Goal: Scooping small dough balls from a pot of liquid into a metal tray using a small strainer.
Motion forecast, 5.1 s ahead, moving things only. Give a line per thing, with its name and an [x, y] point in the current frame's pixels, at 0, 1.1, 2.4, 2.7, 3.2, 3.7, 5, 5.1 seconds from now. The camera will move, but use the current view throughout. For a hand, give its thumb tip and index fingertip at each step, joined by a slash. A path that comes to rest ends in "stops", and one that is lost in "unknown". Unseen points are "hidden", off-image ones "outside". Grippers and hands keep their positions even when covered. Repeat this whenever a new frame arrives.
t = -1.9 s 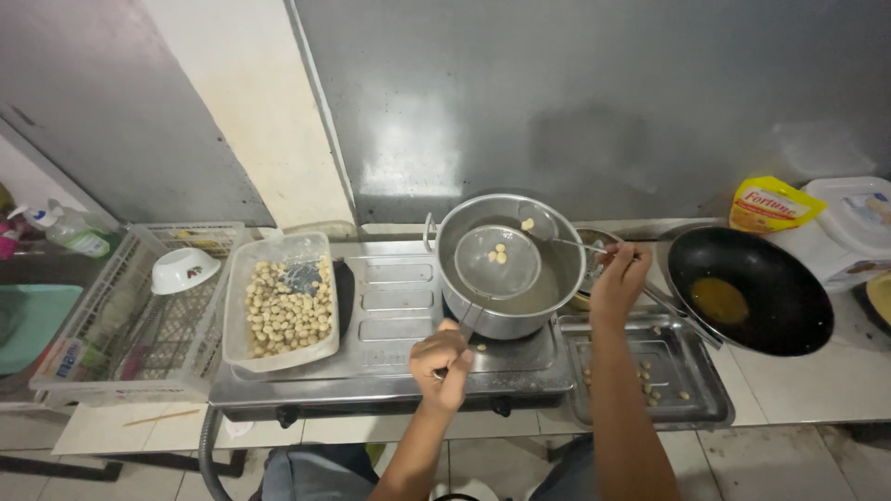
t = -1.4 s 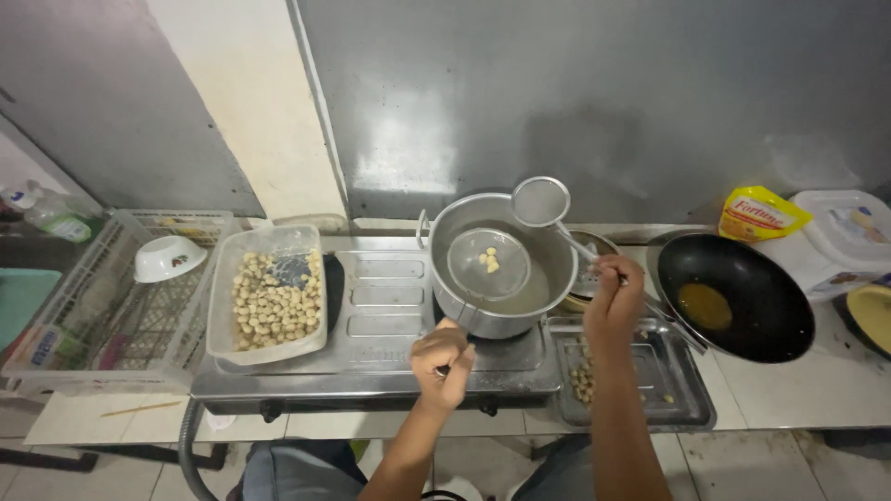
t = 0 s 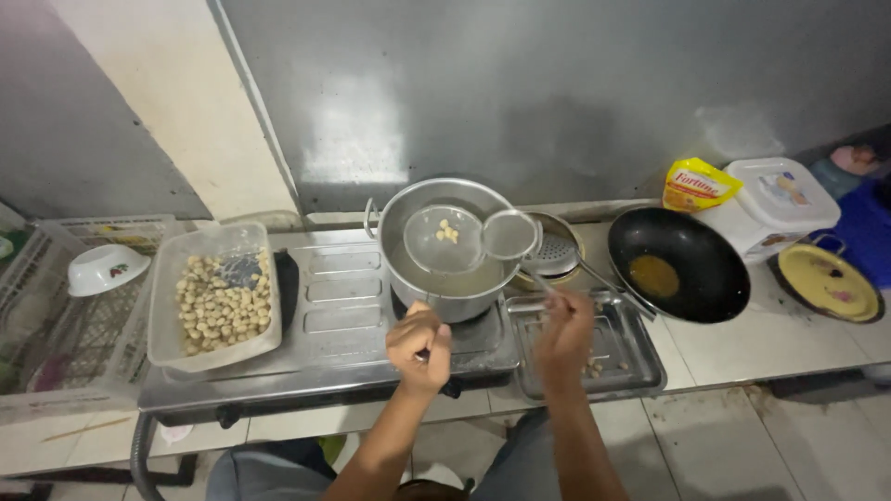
large mesh strainer: [444, 242] [564, 311] [542, 320] [548, 314] [547, 299] [507, 206] [424, 249] [424, 248]
small mesh strainer: [510, 235] [555, 324] [536, 331] [555, 324] [567, 327] [605, 224] [462, 274] [464, 272]
small bunch of dough balls: [447, 232] [556, 308] [552, 348] [552, 348] [552, 348] [552, 348] hidden hidden
left hand: [443, 323]/[424, 349] [556, 412]/[532, 420] [554, 431]/[535, 427] [555, 431]/[536, 425] [571, 404]/[546, 404] [500, 336]/[469, 356] [405, 198]/[404, 224] [397, 193]/[401, 211]
right hand: [559, 303]/[555, 296] [621, 398]/[611, 395] [612, 404]/[608, 405] [636, 409]/[629, 405] [661, 402]/[648, 398] [762, 332]/[735, 326] [504, 253]/[505, 256] [505, 253]/[505, 257]

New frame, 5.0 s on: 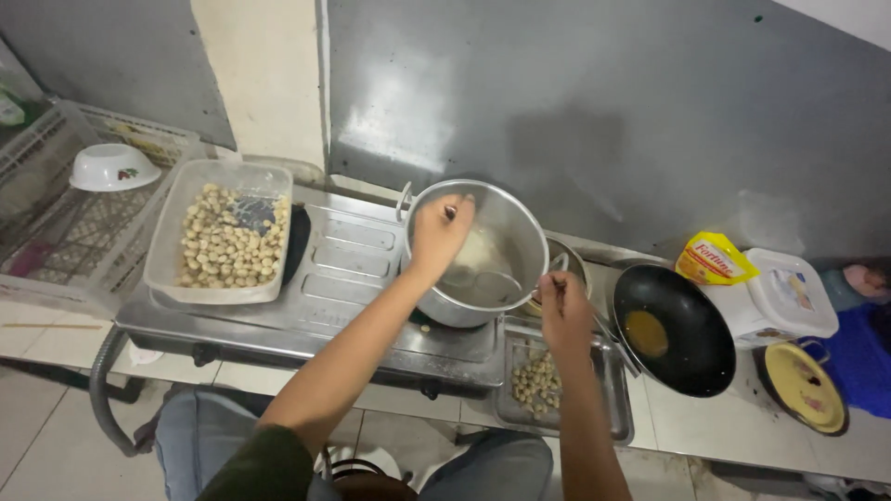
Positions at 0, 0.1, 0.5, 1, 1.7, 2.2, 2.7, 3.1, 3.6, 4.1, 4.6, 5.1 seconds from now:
large mesh strainer: [471, 253] [471, 253] [460, 243] [461, 237] [460, 253] [465, 250] [451, 246] [451, 247] [453, 243] [460, 243] [449, 249] [447, 244]
small mesh strainer: [497, 288] [499, 287] [503, 280] [506, 280] [508, 278] [515, 260] [503, 272] [502, 275] [501, 277] [510, 268] [508, 244] [473, 243]
left hand: [469, 199]/[458, 223] [462, 192]/[459, 210] [437, 195]/[435, 221] [483, 254]/[471, 275] [468, 313]/[444, 299] [470, 294]/[461, 306] [473, 294]/[465, 304] [469, 293]/[464, 299] [472, 296]/[466, 301] [469, 295]/[476, 299] [421, 253]/[435, 276] [447, 274]/[454, 282]
right hand: [545, 280]/[543, 283] [547, 281]/[544, 284] [551, 282]/[548, 282] [556, 286]/[552, 285] [591, 316]/[585, 310] [581, 302]/[570, 306] [576, 304]/[565, 304] [575, 311]/[564, 312] [574, 311]/[559, 311] [556, 291]/[555, 291] [521, 256]/[528, 250] [514, 253]/[513, 251]

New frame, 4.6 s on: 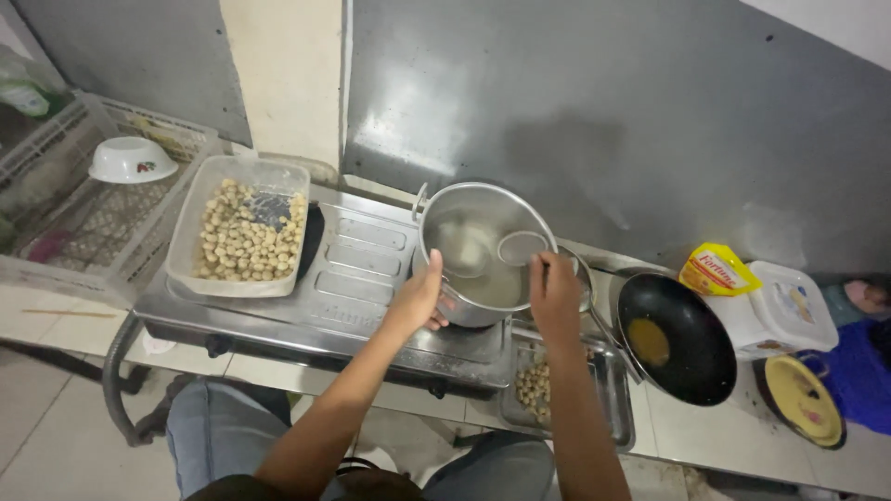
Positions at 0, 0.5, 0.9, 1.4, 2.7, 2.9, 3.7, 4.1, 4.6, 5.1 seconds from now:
small mesh strainer: [522, 249] [485, 246] [468, 253] [489, 238] [460, 245] [470, 225] [465, 245] [484, 220] [463, 245] [487, 233]
left hand: [435, 254]/[446, 277] [460, 276]/[466, 284] [471, 302]/[460, 293] stops
right hand: [535, 261]/[542, 256] [525, 258]/[524, 256] [519, 264]/[520, 264] [521, 262]/[525, 262] [505, 269]/[512, 271] [523, 260]/[526, 263] [510, 272]/[511, 273] [524, 257]/[530, 252] [507, 272]/[510, 274] [523, 269]/[527, 267]

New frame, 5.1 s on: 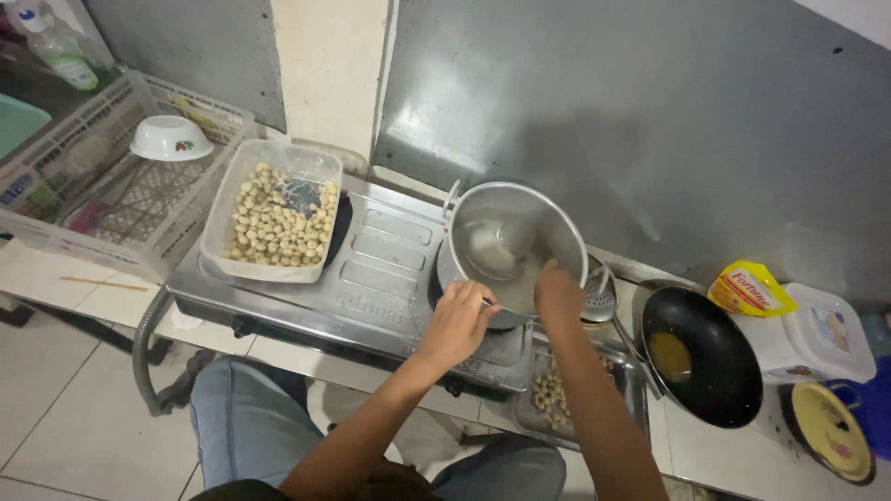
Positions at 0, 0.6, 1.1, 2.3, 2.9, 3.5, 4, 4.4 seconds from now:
small mesh strainer: [515, 237] [497, 247] [500, 253] [495, 248] [508, 250] [524, 242] [497, 242] [523, 243]
right hand: [550, 275]/[553, 274] [529, 268]/[531, 268] [537, 284]/[537, 278] [530, 278]/[529, 275] [530, 291]/[533, 276] [540, 274]/[549, 276] [532, 282]/[537, 281] [543, 284]/[548, 279]

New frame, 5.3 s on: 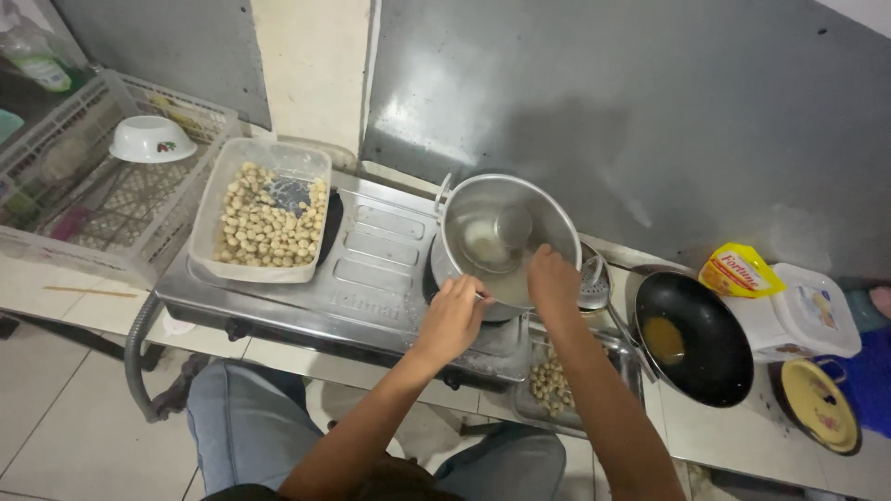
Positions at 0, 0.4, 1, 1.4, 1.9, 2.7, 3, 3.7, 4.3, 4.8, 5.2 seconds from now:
large mesh strainer: [489, 244] [489, 248] [494, 249] [510, 253] [514, 258] [529, 250] [524, 231] [523, 239] [519, 238] [531, 250] [557, 257]
small mesh strainer: [512, 228] [488, 240] [517, 217] [519, 249] [511, 249] [558, 207] [548, 224] [564, 192] [542, 238] [564, 247] [587, 258]
small bunch of dough balls: hidden hidden hidden hidden hidden [509, 247] [503, 227] [501, 236] [496, 232] [511, 243] [534, 247]
left hand: [489, 301]/[483, 295] [489, 302]/[482, 294] [490, 303]/[483, 294] [484, 305]/[491, 301] [487, 307]/[502, 296] [483, 333]/[501, 331] [488, 331]/[506, 329] [485, 342]/[512, 338] [488, 341]/[507, 341] [492, 349]/[506, 349] [495, 349]/[505, 345]
right hand: [541, 263]/[545, 262] [521, 274]/[525, 273] [553, 276]/[561, 261] [557, 293]/[558, 291] [552, 309]/[554, 304] [600, 305]/[604, 293] [587, 312]/[592, 296] [593, 307]/[599, 293] [577, 323]/[579, 322] [585, 320]/[590, 313] [636, 314]/[657, 303]

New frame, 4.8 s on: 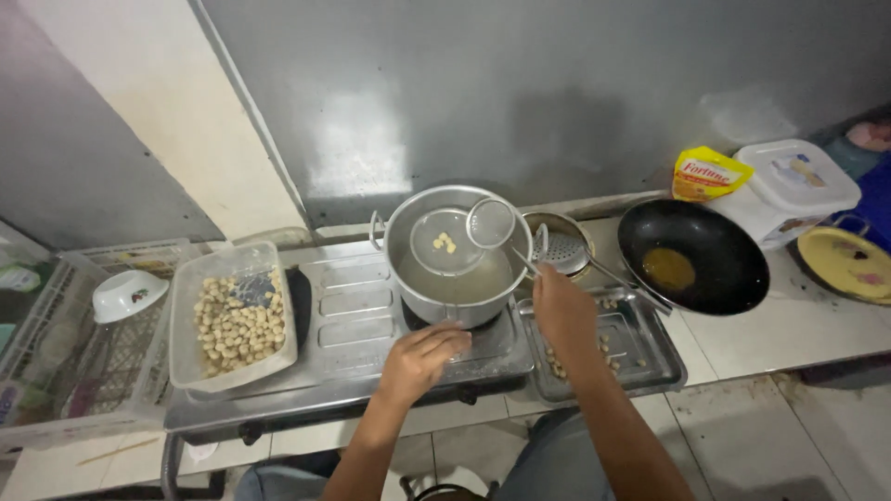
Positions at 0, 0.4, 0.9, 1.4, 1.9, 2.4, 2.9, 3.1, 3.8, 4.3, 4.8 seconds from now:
large mesh strainer: [447, 244] [468, 240] [542, 234] [596, 302] [572, 329] [556, 320] [559, 315] [553, 314] [557, 299] [569, 284] [568, 291]
small mesh strainer: [490, 224] [512, 225] [589, 206] [627, 289] [579, 329] [556, 320] [563, 307] [559, 316] [626, 317] [605, 329] [588, 331]
small bunch of dough balls: [444, 242] [464, 237] [534, 232] [587, 300] [565, 330] [569, 345] stops
left hand: [454, 346]/[463, 340] [451, 345]/[457, 338] [497, 378]/[501, 368] [547, 384]/[561, 382] [540, 417]/[545, 416] [544, 410]/[548, 413] [543, 412]/[545, 414] [538, 403]/[543, 406] [542, 404]/[547, 405] [550, 401]/[556, 400] [544, 405]/[550, 399]
right hand: [537, 280]/[542, 271] [576, 254]/[591, 235] [675, 271]/[692, 254] [669, 347]/[678, 332] [612, 386]/[621, 387] [611, 389]/[618, 386] [600, 379]/[609, 365] [605, 390]/[609, 378] [644, 391]/[651, 386] [632, 393]/[633, 397] [606, 387]/[606, 389]

